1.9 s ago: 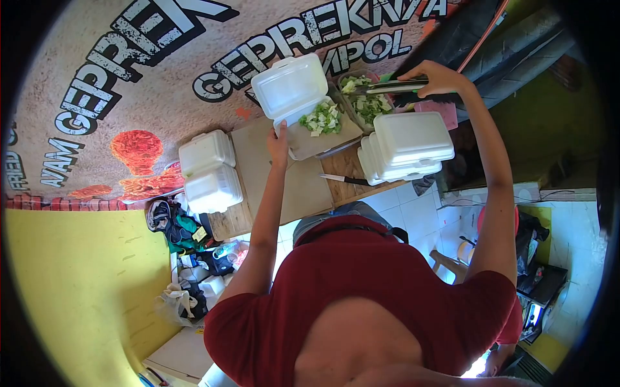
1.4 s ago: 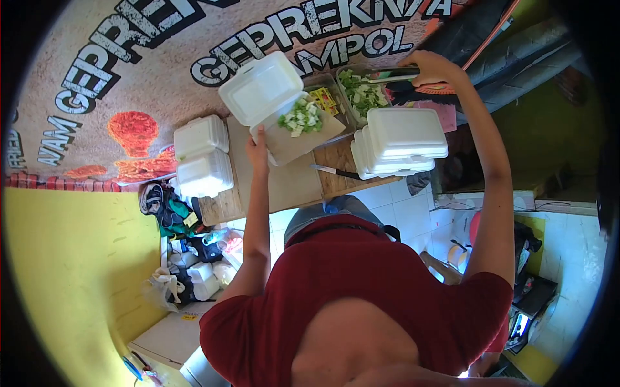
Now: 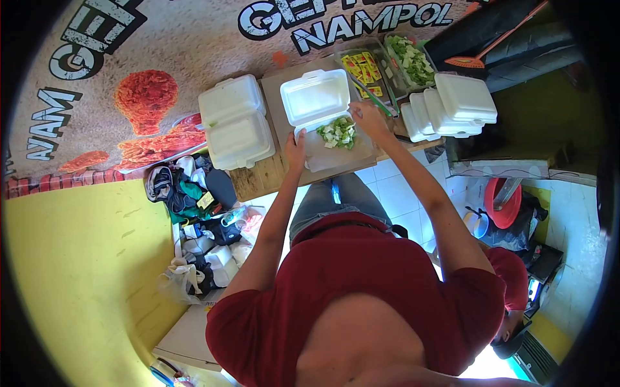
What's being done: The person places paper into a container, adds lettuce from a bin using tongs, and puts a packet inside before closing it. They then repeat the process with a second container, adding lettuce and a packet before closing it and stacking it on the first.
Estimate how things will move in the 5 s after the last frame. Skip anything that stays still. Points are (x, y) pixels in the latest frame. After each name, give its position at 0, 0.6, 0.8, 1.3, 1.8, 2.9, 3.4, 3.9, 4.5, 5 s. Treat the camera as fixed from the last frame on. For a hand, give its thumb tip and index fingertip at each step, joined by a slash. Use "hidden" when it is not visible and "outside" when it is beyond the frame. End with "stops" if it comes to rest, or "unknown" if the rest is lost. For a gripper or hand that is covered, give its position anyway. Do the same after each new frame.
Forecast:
brown paper liner: (334, 155) (339, 154) (340, 153) (335, 149) (336, 155) (334, 156) (330, 156) (326, 156) (322, 149) (324, 148)
left hand: (304, 130)/(299, 132) (325, 154)/(316, 138) (325, 150)/(311, 133) (322, 144)/(310, 131) (327, 130)/(325, 127) (332, 127)/(336, 123) (325, 117)/(324, 115) (297, 138)/(285, 126) (298, 147)/(288, 136) (314, 147)/(301, 134)
right hand: (353, 113)/(351, 107) (348, 120)/(351, 119) (349, 119)/(349, 117) (351, 119)/(350, 117) (350, 121)/(349, 119) (350, 124)/(351, 122) (349, 124)/(353, 123) (343, 123)/(345, 121) (344, 117)/(348, 117) (336, 121)/(337, 112)

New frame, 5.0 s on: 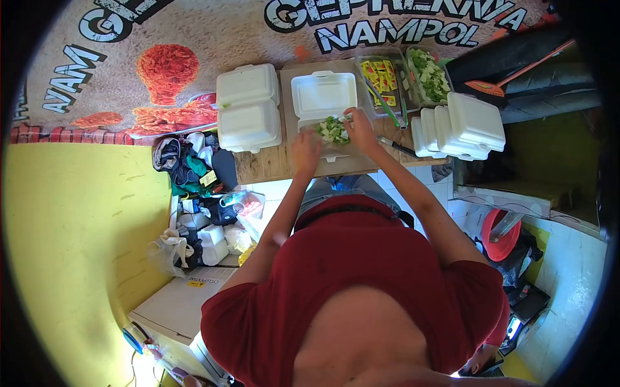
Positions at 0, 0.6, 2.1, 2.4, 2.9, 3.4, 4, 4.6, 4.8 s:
yellow sauce packet: hidden hidden hidden hidden (384, 61) (316, 138) (323, 131) (330, 128) (322, 131)
left hand: (319, 143)/(308, 129) (321, 147)/(312, 128) (306, 137)/(295, 130) (308, 127)/(300, 124) (305, 126)/(304, 131) (301, 126)/(304, 128) (309, 129)/(308, 125) stops
right hand: (344, 122)/(347, 113) (339, 145)/(335, 136) (356, 97)/(350, 92) (372, 74)/(373, 70) (381, 68)/(384, 68) (322, 141)/(325, 140) (328, 140)/(333, 134) (335, 133)/(335, 121) (328, 137)/(325, 128)

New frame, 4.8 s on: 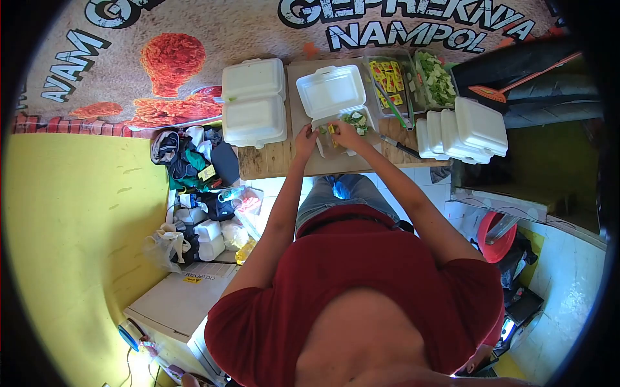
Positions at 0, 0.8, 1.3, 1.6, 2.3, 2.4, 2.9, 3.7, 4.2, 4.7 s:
white foam clamshell container: (336, 111) (336, 110) (334, 111) (327, 121) (335, 123) (335, 123) (334, 119) (330, 111) stops
left hand: (317, 129)/(314, 124) (317, 129)/(314, 125) (314, 137)/(309, 130) (301, 130)/(299, 126) (326, 133)/(298, 119) (326, 133)/(298, 121) (329, 132)/(299, 122) (329, 126)/(300, 123) (238, 95)/(213, 97) (233, 98)/(240, 106)
right hand: (335, 135)/(332, 126) (339, 129)/(342, 126) (330, 73)/(330, 62) (345, 104)/(342, 98) (350, 145)/(346, 140) (350, 142)/(347, 137) (353, 141)/(351, 135) (354, 146)/(351, 135) (339, 105)/(357, 84) (338, 106)/(349, 99)

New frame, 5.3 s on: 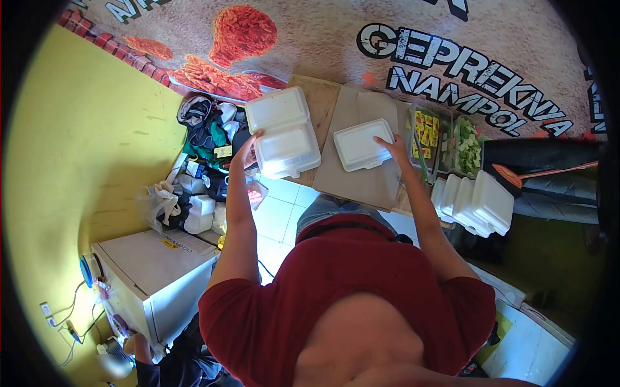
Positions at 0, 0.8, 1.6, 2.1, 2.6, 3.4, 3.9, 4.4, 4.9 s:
stack of open foam containers: (282, 132) (272, 145) (283, 132) (299, 118) (302, 118) (285, 126) (278, 129) (270, 125) (284, 151)
left hand: (258, 132)/(265, 138) (245, 153)/(258, 155) (257, 136)/(266, 135) (272, 108)/(286, 114) (275, 109)/(286, 116) (252, 117)/(270, 120) (247, 128)/(266, 125) (241, 142)/(259, 134) (266, 175)/(272, 169)
right hand: (375, 139)/(386, 136) (375, 139)/(385, 137) (375, 138)/(386, 137) (374, 138)/(386, 138) (374, 136)/(391, 134) (322, 100)/(315, 108) (310, 105)/(301, 112) (287, 87)/(276, 100) (284, 117)/(289, 121)

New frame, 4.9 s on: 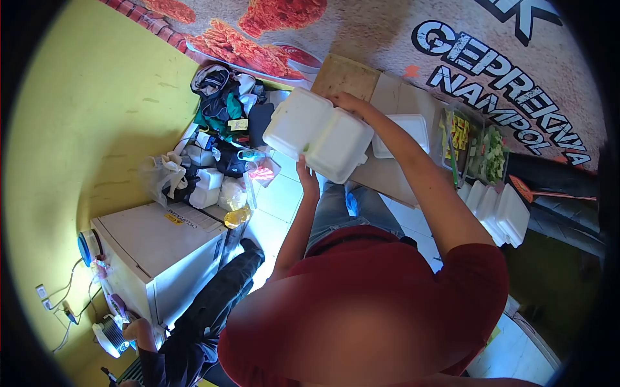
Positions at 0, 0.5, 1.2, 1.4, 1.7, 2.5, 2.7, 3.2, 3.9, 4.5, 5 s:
white foam clamshell container: (404, 135) (404, 135) (410, 114) (368, 81) (343, 69) stops
stack of open foam containers: (318, 134) (324, 136) (328, 134) (326, 133) (322, 128) (327, 134) (330, 139) (329, 138) (327, 138) (329, 142) (336, 139)
small lettuce scrap: (305, 147) (305, 147) (305, 147) (305, 147) (305, 147) (305, 147) (305, 147) (305, 147) (305, 147) (355, 156) hidden
left hand: (298, 157)/(301, 151) (297, 156)/(272, 163) (368, 144)/(352, 115) (368, 143)/(351, 114) (367, 140)/(350, 113) (370, 137)/(352, 111) (361, 132)/(349, 114) (313, 153)/(316, 142) (313, 149)/(313, 140) (347, 154)/(346, 146) (363, 158)/(359, 139)
right hand: (321, 97)/(323, 102) (388, 95)/(393, 85) (425, 117)/(436, 121) (385, 84)/(389, 90) (356, 70)/(369, 79) (367, 162)/(372, 153) (367, 163)/(372, 159) (397, 154)/(399, 147) (373, 154)/(370, 146) (364, 150)/(356, 145) (507, 148)/(510, 143)

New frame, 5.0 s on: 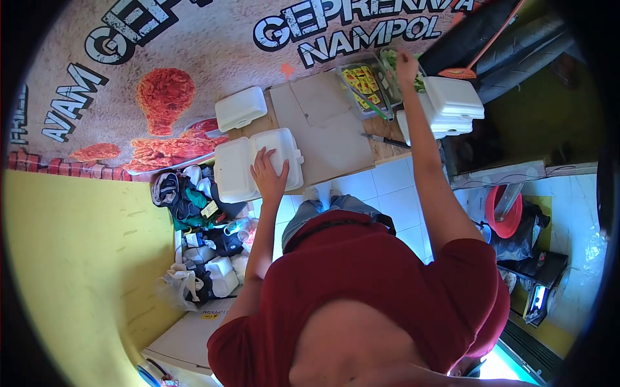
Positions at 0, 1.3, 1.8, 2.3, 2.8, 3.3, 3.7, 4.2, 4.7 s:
stack of open foam containers: (258, 164) (252, 166) (252, 166) (251, 168) (253, 168) (254, 168) (254, 168) (249, 169) (280, 186)
white foam clamshell container: hidden hidden hidden (242, 165) (244, 164) (244, 164) (244, 164) (201, 145) (234, 143)
left hand: (288, 162)/(273, 151) (251, 200)/(221, 202) (252, 197)/(222, 202) (252, 198)/(220, 205) (251, 194)/(221, 203) (251, 193)/(221, 201) (248, 193)/(220, 201) (246, 194)/(216, 202) (216, 163)/(207, 158)
right hand: (398, 53)/(398, 47) (264, 195)/(233, 186) (255, 195)/(228, 185) (250, 190)/(222, 182) (254, 191)/(226, 185) (253, 190)/(227, 184) (251, 190)/(226, 184) (221, 141)/(207, 146) (250, 109)/(238, 98)

